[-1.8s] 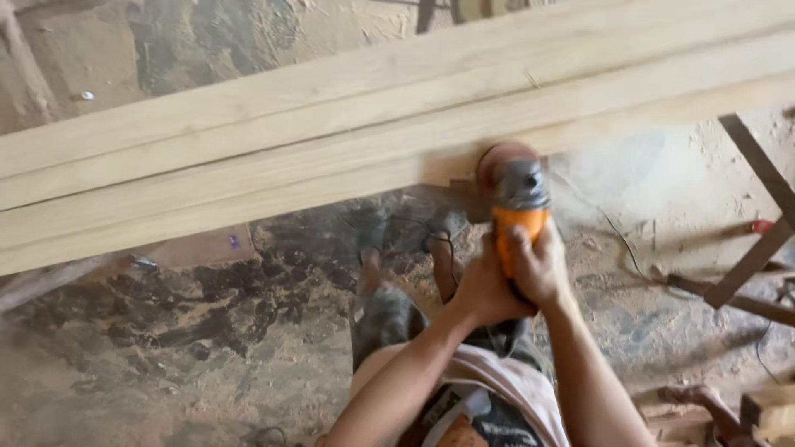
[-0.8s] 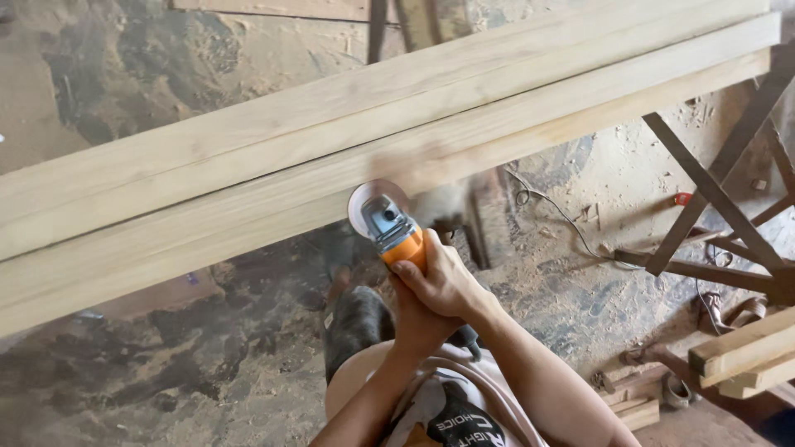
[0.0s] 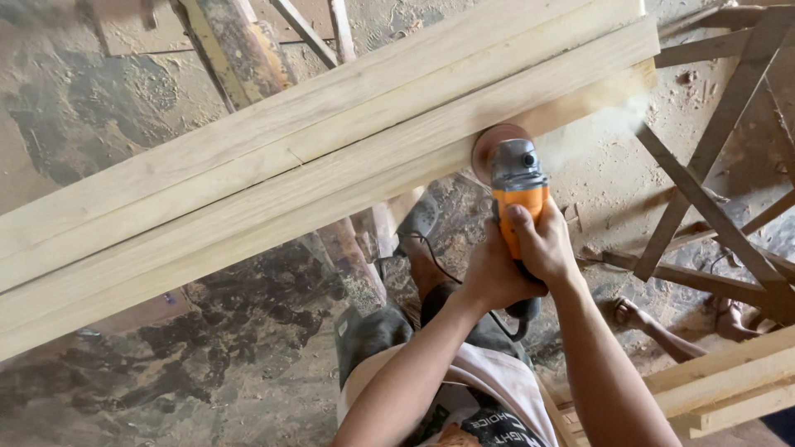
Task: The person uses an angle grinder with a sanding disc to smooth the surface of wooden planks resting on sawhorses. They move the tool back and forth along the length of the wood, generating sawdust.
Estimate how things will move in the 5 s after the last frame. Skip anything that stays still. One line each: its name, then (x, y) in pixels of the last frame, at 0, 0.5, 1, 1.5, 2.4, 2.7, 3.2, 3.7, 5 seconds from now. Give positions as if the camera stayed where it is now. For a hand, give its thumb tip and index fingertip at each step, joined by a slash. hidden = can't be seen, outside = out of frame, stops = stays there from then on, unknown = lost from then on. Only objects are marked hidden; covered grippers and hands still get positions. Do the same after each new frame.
orange angle grinder: (519, 206) (416, 229) (497, 196) (577, 158) (386, 269) (456, 246) (542, 208) (454, 263) (562, 200)
left hand: (554, 281)/(510, 222) (485, 281)/(440, 234) (551, 264)/(499, 202) (624, 232)/(566, 169) (462, 297)/(409, 268) (527, 288)/(467, 253) (592, 274)/(529, 229) (514, 311)/(462, 267) (611, 268)/(549, 227)
right hand: (515, 206)/(523, 195) (411, 246)/(432, 223) (491, 202)/(505, 187) (572, 159)/(576, 146) (386, 288)/(405, 265) (452, 257)/(466, 241) (539, 214)/(539, 206) (449, 274)/(460, 246) (555, 205)/(554, 199)

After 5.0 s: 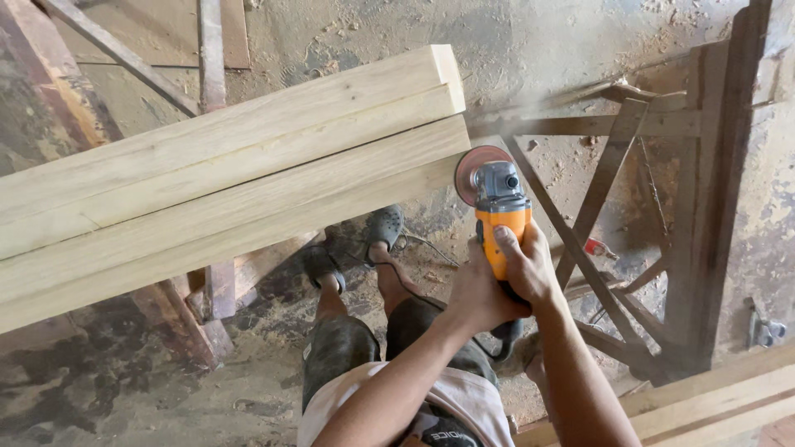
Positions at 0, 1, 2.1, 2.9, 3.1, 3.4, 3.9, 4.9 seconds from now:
orange angle grinder: (504, 223) (388, 185) (133, 155) (325, 271) (285, 264) (294, 250) (315, 232) (113, 93)
long pale wooden plank: (174, 243) (174, 243) (174, 243) outside outside outside outside outside
left hand: (531, 306)/(484, 247) (428, 268)/(379, 198) (235, 252)/(194, 172) outside outside outside outside outside/(15, 116)
right hand: (496, 227)/(497, 221) (367, 194)/(382, 173) (93, 205)/(140, 135) (296, 267)/(305, 263) (254, 265)/(263, 259) (263, 245)/(276, 237) (289, 228)/(303, 218) (90, 126)/(100, 85)

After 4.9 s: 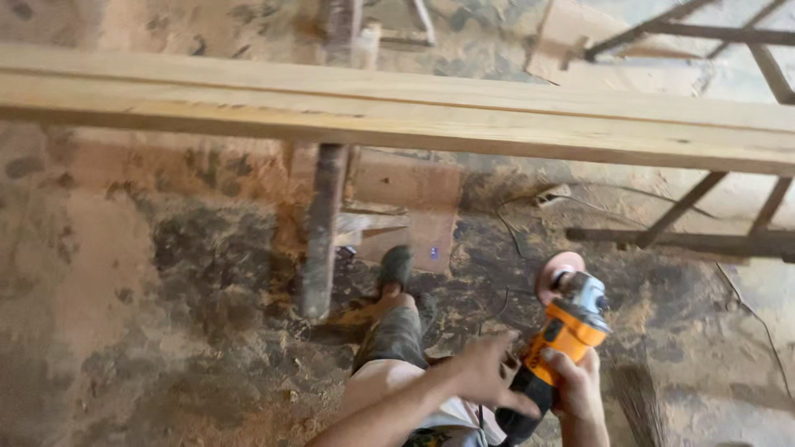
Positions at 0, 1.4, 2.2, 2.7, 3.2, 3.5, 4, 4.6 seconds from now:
orange angle grinder: (565, 338) (136, 147) (174, 159) (302, 172) (334, 175) (268, 177) (171, 175) (244, 184)
left hand: (527, 403)/(518, 336) (158, 200)/(135, 154) (188, 222)/(196, 179) (299, 242)/(303, 192) (317, 247)/(327, 195) (257, 243)/(267, 198) (179, 233)/(191, 195) (259, 258)/(267, 215)
right hand: (550, 351)/(548, 328) (124, 151)/(144, 149) (139, 153)/(175, 157) (284, 168)/(300, 179) (322, 163)/(328, 176) (247, 168)/(264, 183) (138, 168)/(179, 171) (210, 174)/(244, 173)

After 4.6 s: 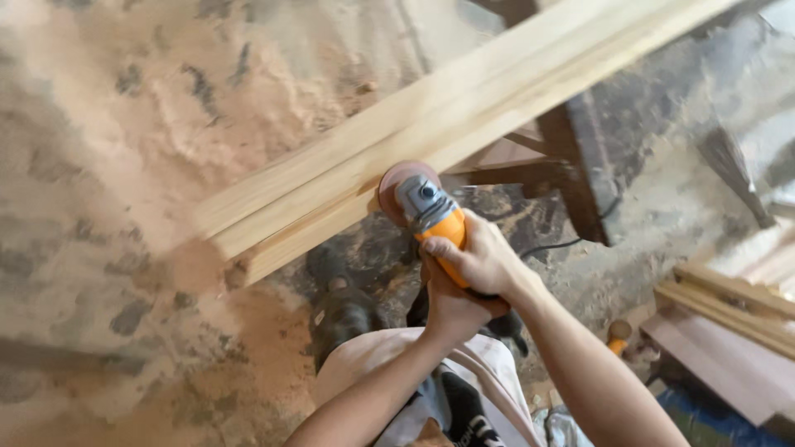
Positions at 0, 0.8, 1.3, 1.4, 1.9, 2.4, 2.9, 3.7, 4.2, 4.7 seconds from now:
orange angle grinder: (442, 230) (606, 110) (656, 77) (624, 96) (540, 118) (677, 55) (699, 49) (464, 167) (659, 112) (748, 119)
left hand: (510, 298)/(469, 248) (683, 171)/(640, 136) (695, 160)/(635, 108) (662, 176)/(603, 126) (610, 187)/(564, 149) (745, 131)/(666, 92) (743, 136)/(664, 91) (551, 219)/(515, 183) (723, 183)/(658, 137) outside/(732, 140)
right hand: (427, 243)/(438, 218) (602, 113)/(603, 112) (651, 68)/(641, 85) (616, 87)/(607, 96) (534, 122)/(542, 114) (673, 52)/(668, 67) (694, 44)/(680, 62) (462, 181)/(484, 167) (651, 111)/(651, 106) (747, 114)/(740, 107)

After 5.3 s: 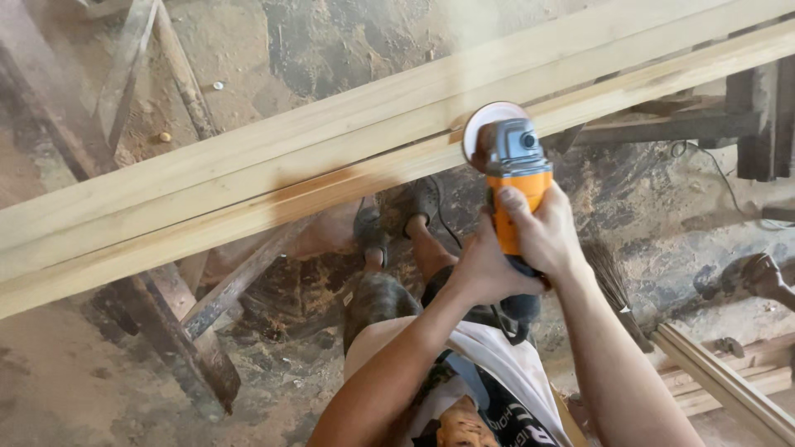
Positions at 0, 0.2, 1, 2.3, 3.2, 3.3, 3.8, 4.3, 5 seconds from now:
orange angle grinder: (520, 192) (452, 186) (360, 211) (687, 218) (435, 233) (406, 250) (606, 200) (721, 144) (703, 92)
left hand: (544, 285)/(494, 204) (498, 275)/(439, 197) (418, 253)/(398, 228) (695, 319)/(666, 271) (505, 298)/(485, 261) (495, 302)/(466, 261) (645, 288)/(630, 249) (760, 226)/(738, 186) (734, 186)/(700, 140)
right hand: (505, 189)/(510, 182) (427, 190)/(444, 173) (349, 241)/(373, 198) (654, 237)/(683, 212) (425, 272)/(455, 223) (414, 283)/(435, 237) (593, 217)/(618, 186) (700, 163)/(736, 127) (686, 112)/(719, 79)

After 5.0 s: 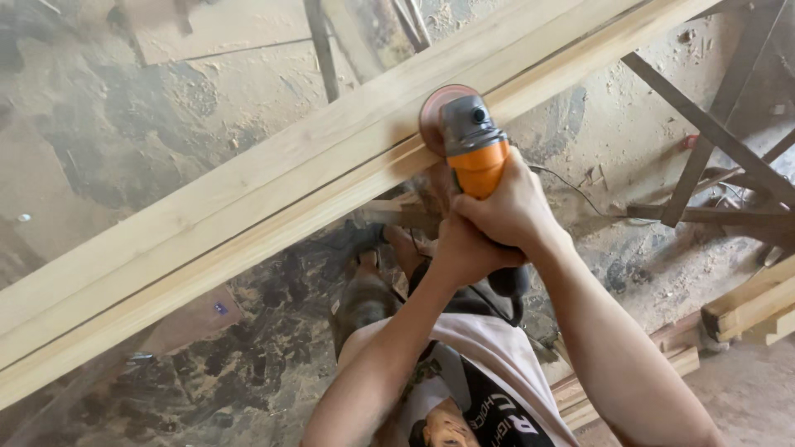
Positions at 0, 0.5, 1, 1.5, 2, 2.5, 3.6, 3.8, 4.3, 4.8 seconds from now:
orange angle grinder: (479, 168) (350, 224) (511, 125) (616, 54) outside (602, 68) (693, 68) (774, 96) (709, 205) (655, 240)
long pale wooden plank: (298, 221) (298, 221) (298, 221) (298, 221) (298, 221) (298, 221) (298, 221) (298, 221) (324, 189) (241, 187)
left hand: (528, 257)/(500, 206) (448, 271)/(426, 240) (573, 205)/(553, 170) (678, 123)/(646, 90) (675, 81)/(648, 47) (660, 133)/(649, 109) (715, 142)/(686, 115) (724, 155)/(703, 114) (464, 183)/(440, 143) (202, 256)/(128, 234)
right hand: (460, 198)/(491, 152) (359, 254)/(375, 207) (501, 154)/(525, 111) (604, 80)/(631, 38) (635, 13)/outside (610, 91)/(625, 60) (674, 93)/(686, 73) (748, 101)/(753, 95) (704, 210)/(696, 197) (651, 251)/(633, 239)

